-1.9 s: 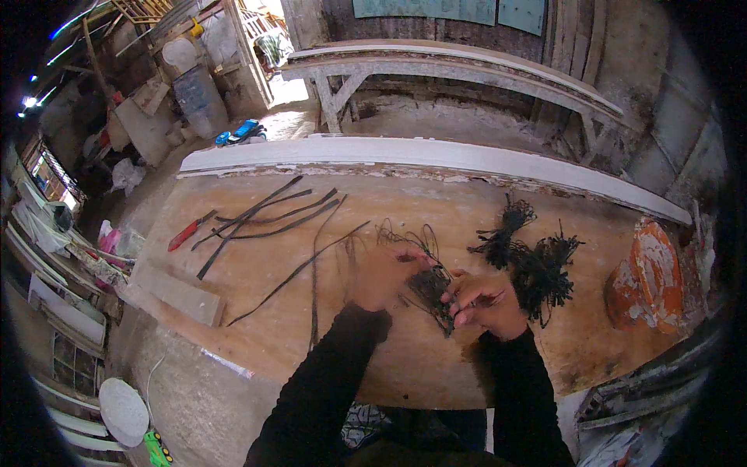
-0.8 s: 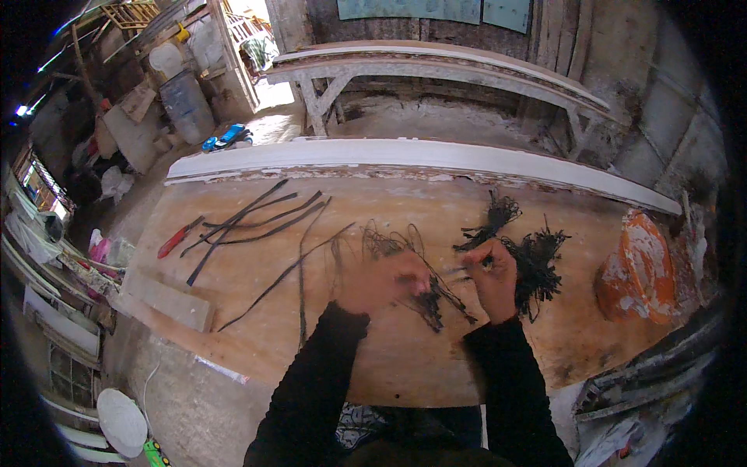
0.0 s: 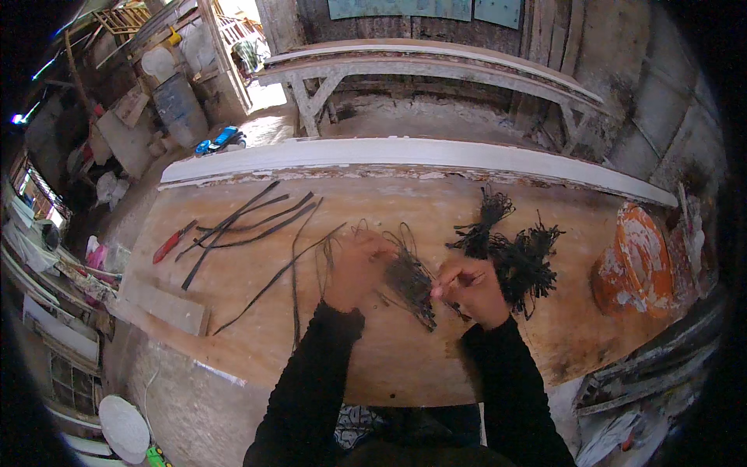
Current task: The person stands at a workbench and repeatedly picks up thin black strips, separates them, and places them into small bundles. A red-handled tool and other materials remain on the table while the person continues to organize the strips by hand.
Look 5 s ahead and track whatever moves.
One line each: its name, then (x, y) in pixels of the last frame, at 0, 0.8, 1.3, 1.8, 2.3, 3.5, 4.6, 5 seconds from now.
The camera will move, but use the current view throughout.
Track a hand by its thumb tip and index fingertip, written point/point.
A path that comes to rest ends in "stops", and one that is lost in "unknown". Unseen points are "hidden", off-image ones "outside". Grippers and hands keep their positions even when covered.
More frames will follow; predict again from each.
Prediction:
thin black strip: (434, 286) (411, 316) (471, 261) (414, 305) (469, 288) (473, 281) (445, 296) (451, 294)
left hand: (393, 256)/(394, 249) (374, 240)/(375, 241) (438, 306)/(439, 302) (379, 254)/(379, 253) (444, 327)/(444, 322) (449, 338)/(451, 331) (314, 248)/(308, 240) (288, 258)/(285, 253)
right hand: (437, 293)/(439, 288) (412, 325)/(413, 319) (467, 245)/(471, 238) (423, 338)/(419, 328) (475, 256)/(478, 253) (471, 259)/(472, 257) (441, 280)/(445, 277) (453, 273)/(456, 260)

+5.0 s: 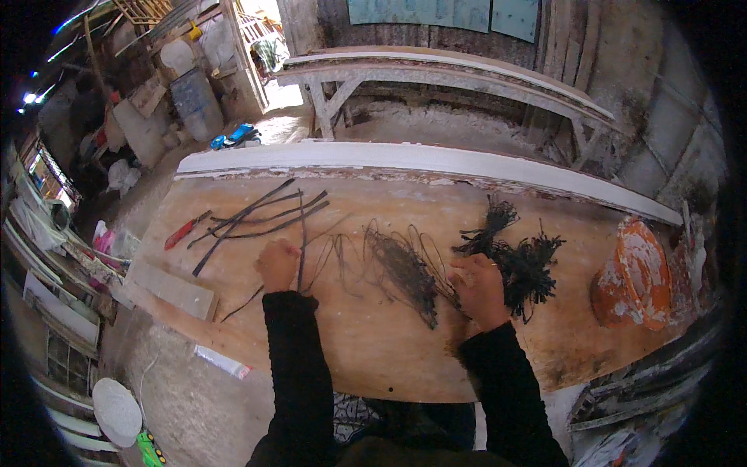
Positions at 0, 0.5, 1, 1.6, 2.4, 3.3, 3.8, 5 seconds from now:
long thin black strip: (287, 257) (415, 270) (452, 271) (491, 241) (437, 265) (449, 291) (459, 283) (449, 298)
left hand: (297, 253)/(294, 248) (394, 275)/(404, 270) (381, 263)/(391, 258) (386, 264)/(393, 257) (423, 278)/(422, 278) (426, 284)/(428, 282) (428, 289)/(429, 283) (429, 311)/(433, 305)
right hand: (454, 275)/(458, 263) (431, 290)/(426, 278) (472, 269)/(469, 284) (560, 254)/(559, 231) (436, 285)/(434, 281) (436, 284)/(440, 283) (437, 285)/(443, 283) (457, 294)/(457, 270)

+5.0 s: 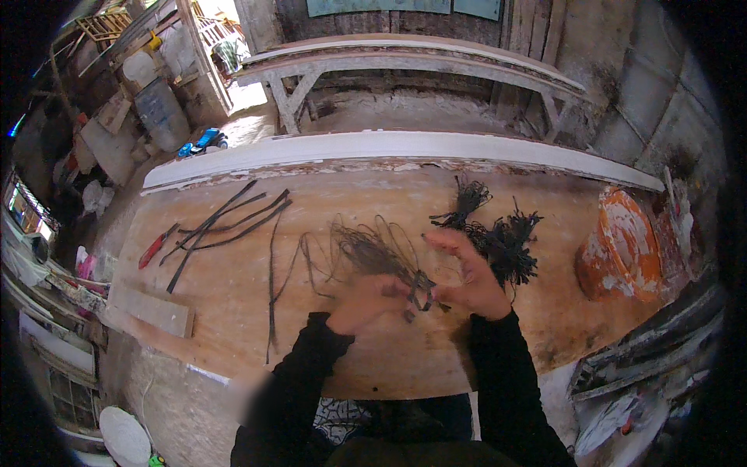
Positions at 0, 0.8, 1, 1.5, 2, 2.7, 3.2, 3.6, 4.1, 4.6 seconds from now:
long thin black strip: (421, 292) (415, 268) (380, 238) (381, 237) (380, 228) (403, 246) (426, 256) (431, 256) (416, 257) (422, 256)
left hand: (406, 304)/(409, 297) (400, 310)/(398, 302) (393, 283)/(395, 276) (391, 279)/(394, 271) (390, 272)/(391, 271) (394, 274)/(389, 274) (393, 284)/(390, 281) (401, 288)/(399, 278) (403, 292)/(400, 279) (391, 286)/(385, 263)
right hand: (432, 285)/(428, 260) (438, 265)/(446, 232) (421, 273)/(429, 245) (408, 298)/(398, 286) (404, 301)/(397, 295) (409, 285)/(409, 278) (408, 296)/(400, 289) (414, 286)/(408, 278) stops

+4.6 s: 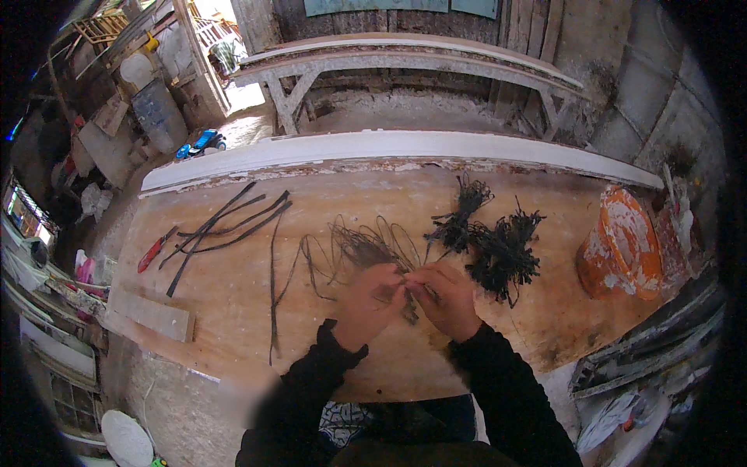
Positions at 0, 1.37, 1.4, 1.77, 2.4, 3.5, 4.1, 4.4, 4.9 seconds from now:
long thin black strip: (425, 257) (412, 283) (412, 284) (399, 286) (431, 273) (420, 278) (414, 291) (396, 328) (451, 273)
left hand: (395, 288)/(388, 264) (404, 291)/(402, 284) (404, 292)/(403, 285) (387, 267)/(386, 270) (403, 283)/(402, 270) (376, 262)/(376, 264) (353, 246)/(353, 247) (363, 255)/(366, 255) (413, 322)/(414, 316)
right hand: (412, 287)/(412, 277) (415, 289)/(419, 287) (414, 290)/(421, 287) (406, 287)/(422, 283) (443, 268)/(438, 247) (435, 283)/(432, 273) (423, 294)/(423, 281) (403, 339)/(398, 327) (457, 242)/(460, 231)

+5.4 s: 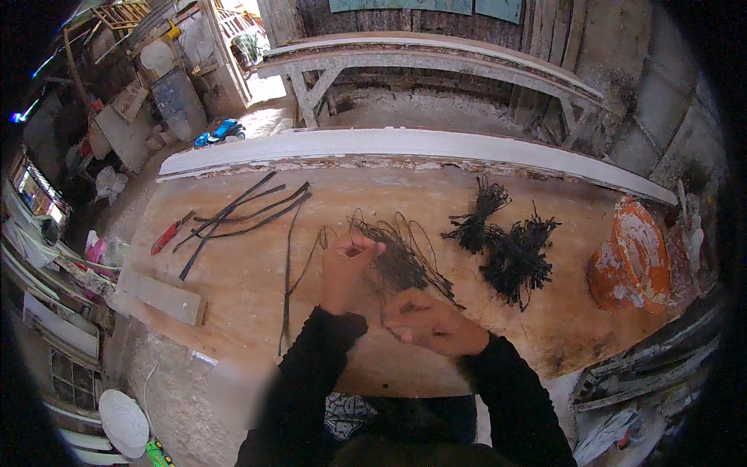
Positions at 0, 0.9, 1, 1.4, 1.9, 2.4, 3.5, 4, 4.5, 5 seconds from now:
long thin black strip: (391, 325) (442, 274) (420, 304) (420, 313) (458, 268) (424, 317) (427, 304) (424, 359) (414, 354) (445, 259)
left hand: (375, 246)/(373, 246) (384, 249)/(379, 250) (372, 240)/(369, 244) (384, 250)/(381, 249) (427, 319)/(424, 314) (380, 252)/(381, 247) (379, 248)/(376, 246) (411, 276)/(418, 274) (403, 278)/(409, 277) (418, 296)/(430, 258)
right hand: (400, 343)/(392, 328) (447, 272)/(452, 264) (424, 305)/(425, 293) (425, 313)/(426, 302) (461, 246)/(467, 246) (426, 317)/(427, 312) (439, 307)/(440, 307) (436, 270)/(438, 279) (415, 360)/(402, 340) (443, 271)/(451, 265)

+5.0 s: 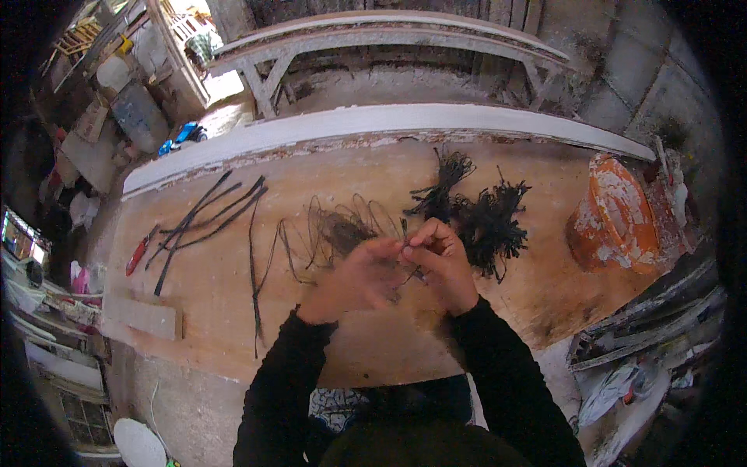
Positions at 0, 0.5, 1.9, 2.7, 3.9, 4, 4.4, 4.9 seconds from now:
long thin black strip: (406, 239) (411, 249) (384, 302) (370, 314) (388, 301) (389, 298) (436, 246) (390, 263)
left hand: (381, 282)/(392, 238) (336, 234)/(335, 230) (343, 236)/(343, 234) (334, 232)/(334, 230) (329, 231)/(329, 232) (332, 231)/(331, 232) (417, 296)/(417, 290) (322, 221)/(322, 223)
right hand: (407, 251)/(415, 245) (408, 253)/(409, 245) (390, 302)/(385, 297) (387, 313)/(380, 302) (386, 297)/(384, 292) (392, 289)/(390, 285) (434, 218)/(437, 218) (397, 254)/(401, 252)

